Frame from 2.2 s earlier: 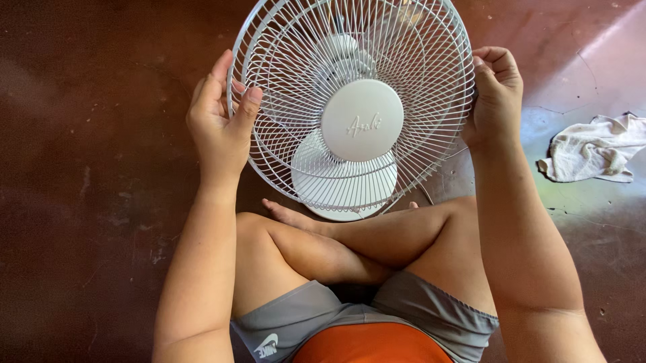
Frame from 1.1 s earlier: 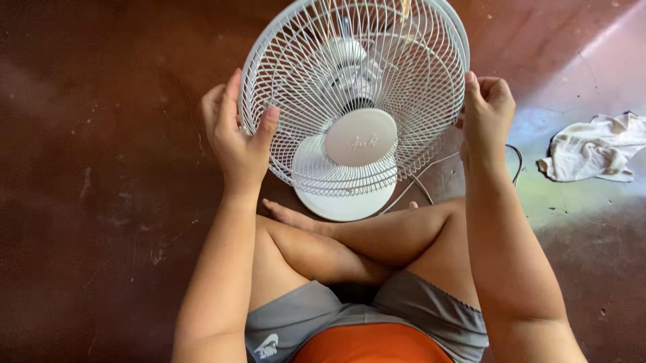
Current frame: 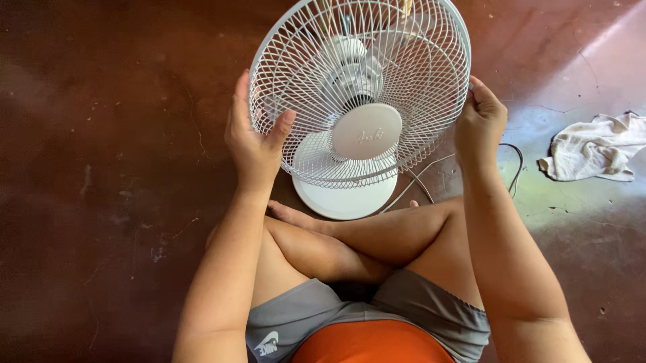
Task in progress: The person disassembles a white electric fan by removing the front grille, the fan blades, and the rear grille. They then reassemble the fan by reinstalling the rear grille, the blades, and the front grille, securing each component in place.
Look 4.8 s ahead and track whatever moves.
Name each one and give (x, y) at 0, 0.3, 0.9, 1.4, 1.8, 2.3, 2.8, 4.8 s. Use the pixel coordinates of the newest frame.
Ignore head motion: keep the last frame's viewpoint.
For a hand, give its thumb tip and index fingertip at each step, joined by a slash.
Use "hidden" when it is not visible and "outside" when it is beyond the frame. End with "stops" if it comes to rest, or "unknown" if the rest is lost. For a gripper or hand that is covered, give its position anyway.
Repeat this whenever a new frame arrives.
left hand: (293, 113)/(248, 73) (294, 114)/(250, 73) (286, 113)/(244, 73) (287, 136)/(234, 95) (294, 154)/(232, 125) (295, 154)/(242, 124) (296, 153)/(251, 124) (319, 180)/(352, 186)
right hand: (468, 89)/(460, 71) (464, 92)/(456, 74) (480, 73)/(460, 80) (440, 86)/(461, 67) (441, 88)/(462, 70) stops

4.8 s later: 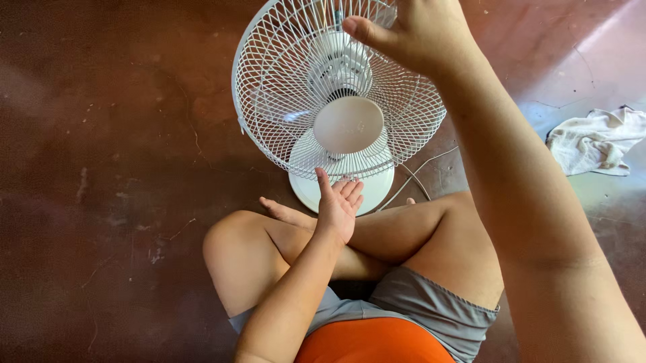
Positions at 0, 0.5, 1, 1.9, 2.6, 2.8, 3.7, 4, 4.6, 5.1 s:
left hand: (314, 173)/(347, 180) (313, 174)/(347, 179) (271, 146)/(262, 123) (228, 151)/(230, 132) (218, 159)/(224, 146) (215, 130)/(218, 116) (269, 107)/(247, 85) (268, 109)/(246, 85) (265, 119)/(246, 87) (245, 132)/(237, 112)

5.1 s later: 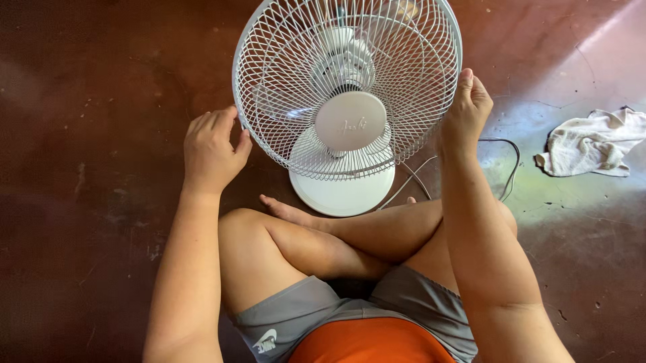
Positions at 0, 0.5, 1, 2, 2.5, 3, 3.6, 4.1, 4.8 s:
white wire front grille with round centre badge: (349, 100) (349, 99) (349, 100) (350, 99) (351, 99) (351, 99) (351, 100) (356, 103) (400, 239)
left hand: (246, 131)/(237, 110) (238, 128)/(238, 113) (254, 147)/(241, 126) (362, 176)/(358, 191) (358, 180)/(356, 192) (306, 172)/(266, 139) (267, 130)/(233, 106) (267, 133)/(223, 108) (267, 249)/(278, 211)
right hand: (470, 71)/(444, 81) (470, 68)/(446, 75) (471, 69)/(446, 78) (472, 68)/(447, 78) (471, 69)/(446, 77) (471, 69)/(446, 78) (472, 73)/(448, 77) (493, 67)/(466, 65) (537, 182)/(493, 184)

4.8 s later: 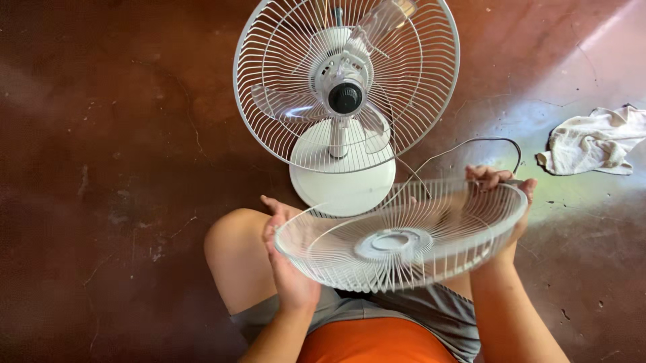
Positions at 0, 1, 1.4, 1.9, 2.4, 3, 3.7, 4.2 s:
white wire front grille with round centre badge: (398, 238) (449, 147) (448, 147) (446, 156) stops
left hand: (268, 249)/(278, 211) (304, 201)/(309, 185) (297, 201)/(307, 189) (297, 201)/(306, 189) (276, 182)/(279, 171) (278, 119)/(276, 117) (282, 114)/(282, 117) (284, 114)/(284, 117)
right hand: (538, 180)/(493, 183) (516, 152)/(519, 144) (494, 167)/(507, 157) (482, 194)/(496, 189) (492, 196)/(498, 202) (408, 113)/(415, 101) (344, 110)/(353, 92) (337, 101)/(369, 103)

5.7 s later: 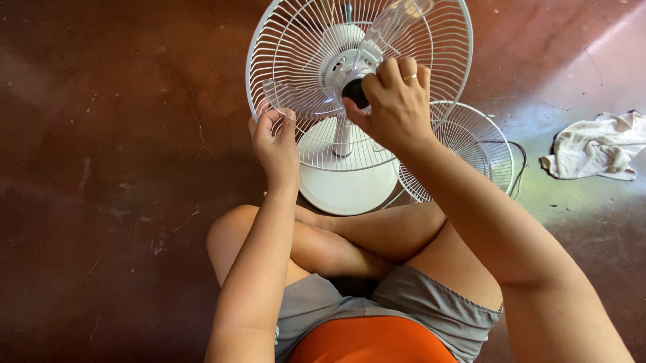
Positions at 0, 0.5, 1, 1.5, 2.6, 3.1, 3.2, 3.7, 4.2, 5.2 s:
black blade cap: (355, 94) (356, 94) (356, 92) (355, 94) (357, 93) (357, 94) (355, 95) (358, 94) (338, 217) (358, 189)
right hand: (349, 104)/(373, 90) (360, 112)/(351, 93) (342, 98)/(374, 98) (362, 108)/(358, 87) (350, 105)/(376, 97) (340, 114)/(372, 82) (355, 114)/(361, 88) (349, 103)/(379, 101) (347, 227)/(347, 213) (368, 187)/(366, 183)

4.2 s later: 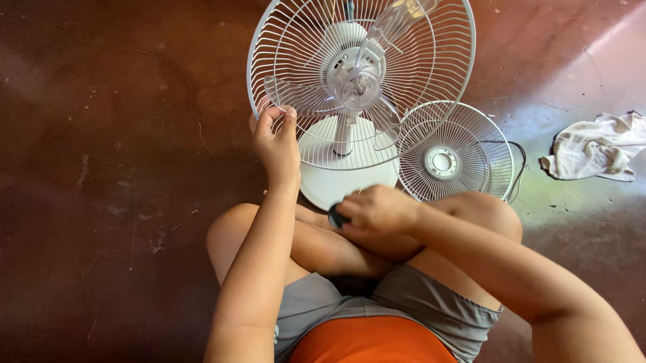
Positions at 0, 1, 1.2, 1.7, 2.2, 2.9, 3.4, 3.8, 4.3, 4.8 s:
black blade cap: (338, 216) (359, 188) (361, 185) (368, 186) stops
left hand: (292, 110)/(293, 113) (291, 111)/(292, 113) (291, 110)/(292, 113) (292, 110)/(293, 112) (292, 110)/(293, 113) (278, 121)/(270, 117) (360, 102)/(344, 64) (362, 96)/(350, 62) (363, 96)/(358, 64) (364, 96)/(360, 68)
right hand: (347, 225)/(347, 212) (368, 186)/(366, 182) (368, 184)/(367, 181) (369, 184)/(372, 167) (456, 62)/(460, 53) (454, 61)/(448, 62) stops

